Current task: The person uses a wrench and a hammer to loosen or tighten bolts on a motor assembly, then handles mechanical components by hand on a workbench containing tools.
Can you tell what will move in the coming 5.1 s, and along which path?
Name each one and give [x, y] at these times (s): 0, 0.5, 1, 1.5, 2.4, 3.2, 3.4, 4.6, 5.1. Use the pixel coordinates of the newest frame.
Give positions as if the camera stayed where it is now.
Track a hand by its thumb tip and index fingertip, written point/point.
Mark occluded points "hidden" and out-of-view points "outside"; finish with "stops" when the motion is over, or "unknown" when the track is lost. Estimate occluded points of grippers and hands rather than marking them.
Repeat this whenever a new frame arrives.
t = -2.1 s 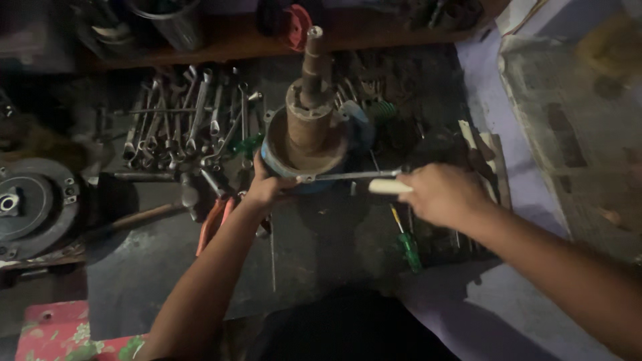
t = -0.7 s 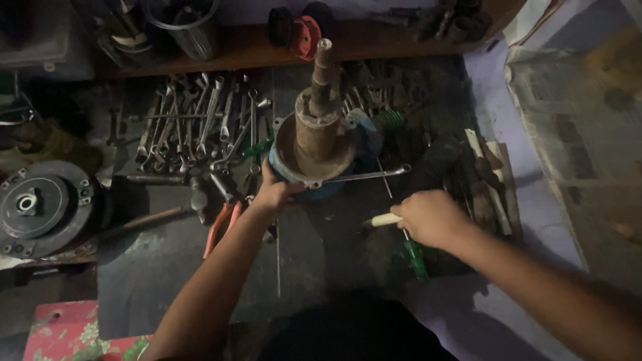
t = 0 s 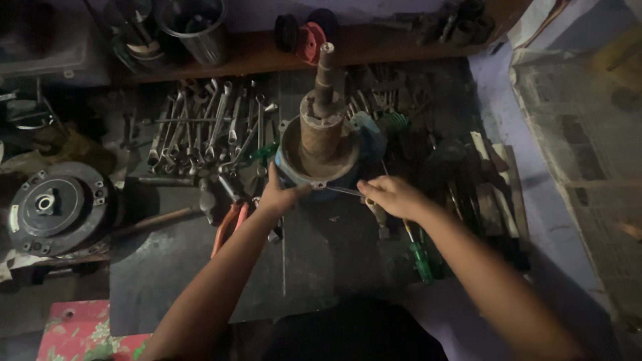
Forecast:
long silver ring wrench: [356, 193] [430, 155] [422, 191] hidden hidden [461, 228] stops
dark piece of sandpaper: hidden hidden hidden hidden [396, 153] [349, 153] [343, 169] [354, 141] [331, 174]
left hand: [306, 189]/[267, 164] [334, 140]/[318, 86] [338, 134]/[338, 102] [352, 115]/[330, 88] [347, 124]/[332, 95] [344, 122]/[330, 93] [344, 122]/[330, 92] [339, 129]/[332, 99] [340, 127]/[331, 95]
right hand: [359, 184]/[368, 204] [439, 173]/[439, 169] [427, 195]/[425, 175] [411, 212]/[403, 202] [395, 167]/[396, 158] [357, 173]/[342, 153] [347, 187]/[337, 162] [363, 192]/[352, 136] [342, 219]/[340, 174]

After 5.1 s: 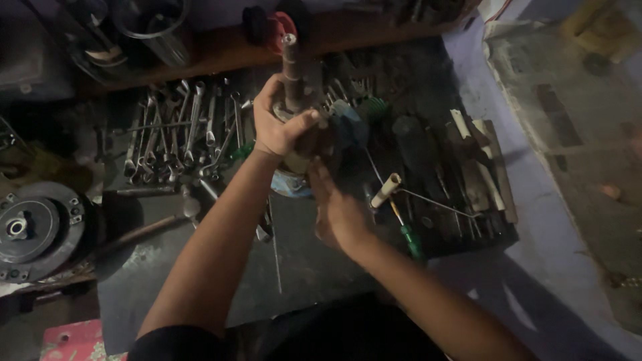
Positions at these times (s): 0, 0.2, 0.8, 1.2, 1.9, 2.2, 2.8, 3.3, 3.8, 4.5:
dark piece of sandpaper: [314, 165] [322, 142] [299, 163] [322, 143] [323, 156] [322, 156] [320, 158] [313, 173] [317, 170] [301, 171]
right hand: [330, 210]/[323, 164] [348, 178]/[325, 142] [331, 212]/[314, 164] [347, 186]/[324, 143] [343, 176]/[325, 155] [345, 183]/[329, 164] [344, 169]/[328, 155] [325, 187]/[313, 173] [323, 189]/[314, 172] [331, 203]/[308, 167]

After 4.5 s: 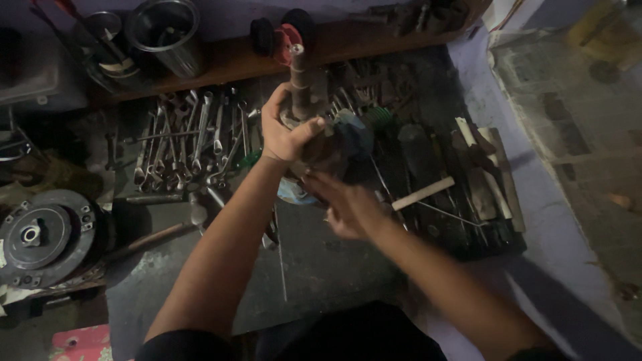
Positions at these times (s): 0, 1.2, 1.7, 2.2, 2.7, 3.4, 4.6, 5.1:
dark piece of sandpaper: [306, 178] [325, 164] [341, 138] [328, 158] [350, 151] [351, 146] [339, 135] [330, 151]
right hand: [335, 210]/[312, 174] [344, 189]/[327, 168] [339, 184]/[335, 154] [348, 184]/[331, 154] [356, 196]/[351, 147] [352, 144]/[356, 134] [350, 191]/[329, 133] [352, 182]/[336, 118]

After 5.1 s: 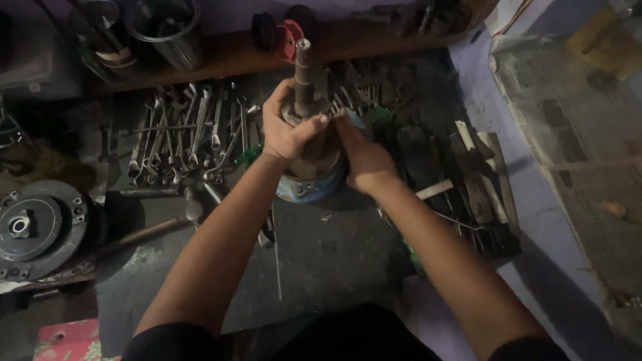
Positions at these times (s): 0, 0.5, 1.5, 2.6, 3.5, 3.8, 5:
dark piece of sandpaper: [335, 148] [326, 165] [267, 163] [317, 193] [284, 159] [271, 135] [280, 157]
left hand: [323, 120]/[313, 89] [321, 118]/[311, 86] [275, 167]/[268, 165] [309, 208]/[321, 191] [305, 195]/[300, 168] [274, 172]/[281, 153] [269, 179]/[282, 164]
right hand: [354, 179]/[341, 115] [342, 176]/[327, 164] [325, 92]/[342, 52] [277, 72]/[284, 84] [278, 71]/[285, 84] stops

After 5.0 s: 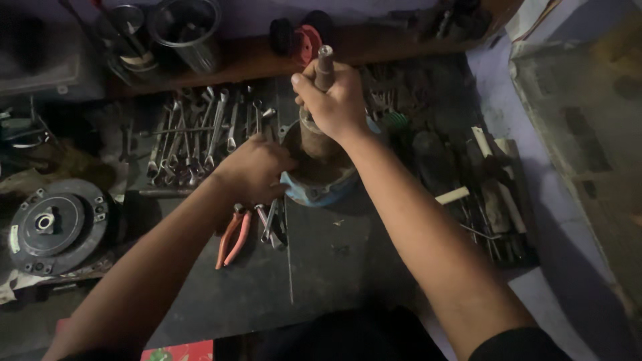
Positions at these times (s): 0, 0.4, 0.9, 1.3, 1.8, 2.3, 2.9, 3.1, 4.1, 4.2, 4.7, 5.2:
dark piece of sandpaper: [291, 160] [299, 159] [275, 129] [292, 147] [308, 164] [311, 165] [310, 165] [286, 144] [289, 137] [292, 135] [303, 158] [293, 139]
left hand: [279, 182]/[292, 167] [292, 179]/[296, 168] [279, 126]/[274, 111] [289, 166]/[292, 157] [298, 168]/[295, 170] [299, 168]/[295, 171] [302, 163]/[306, 162] [274, 130]/[276, 131] [288, 157]/[294, 148] [293, 158]/[295, 150] [297, 159]/[301, 157] [296, 155]/[295, 158]

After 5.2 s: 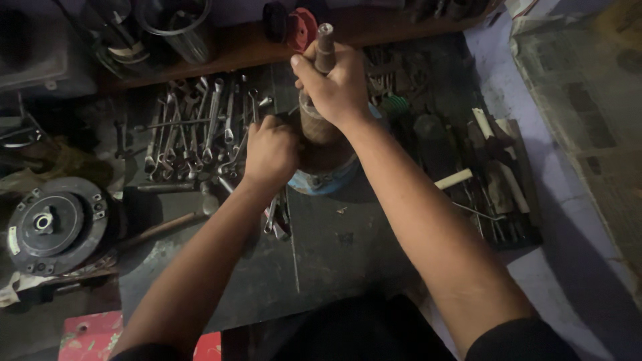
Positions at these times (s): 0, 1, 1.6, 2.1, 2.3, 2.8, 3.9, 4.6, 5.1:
dark piece of sandpaper: [292, 129] [278, 128] [365, 125] [349, 132] [313, 144] [362, 123] [319, 158] [352, 129] [337, 154]
left hand: [295, 145]/[294, 149] [263, 106]/[270, 108] [355, 103]/[317, 58] [346, 87]/[341, 87] [348, 82]/[340, 83] [348, 83]/[342, 83] [348, 85]/[340, 87] [346, 89]/[343, 88] [345, 97]/[344, 92]
right hand: [294, 57]/[302, 73] [289, 59]/[299, 72] [356, 123]/[356, 113] [336, 165]/[334, 156] [317, 169]/[313, 164] [362, 162]/[343, 151] [318, 191]/[305, 159] [352, 172]/[331, 154] [347, 184]/[324, 165]

